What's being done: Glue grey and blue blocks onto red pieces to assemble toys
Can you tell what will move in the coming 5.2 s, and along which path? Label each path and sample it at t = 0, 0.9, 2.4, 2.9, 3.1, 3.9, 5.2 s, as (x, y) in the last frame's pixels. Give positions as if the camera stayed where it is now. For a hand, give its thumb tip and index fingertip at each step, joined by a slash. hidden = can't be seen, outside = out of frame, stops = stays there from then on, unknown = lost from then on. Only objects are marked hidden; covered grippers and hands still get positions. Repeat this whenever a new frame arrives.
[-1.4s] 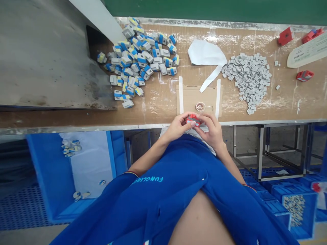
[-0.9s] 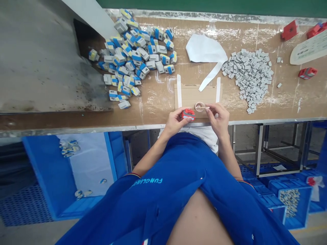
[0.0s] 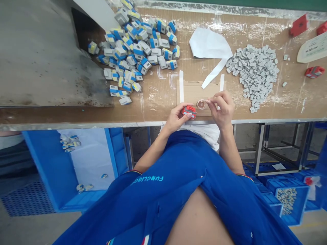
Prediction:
thin glue applicator stick: (205, 102) (204, 101) (196, 113) (196, 112) (195, 112) (206, 106) (206, 108)
right hand: (205, 101)/(207, 103) (206, 99)/(208, 106) (199, 114)/(196, 114) (198, 113)/(194, 114) (198, 113)/(194, 114) (212, 106)/(210, 99) (224, 78)/(223, 79)

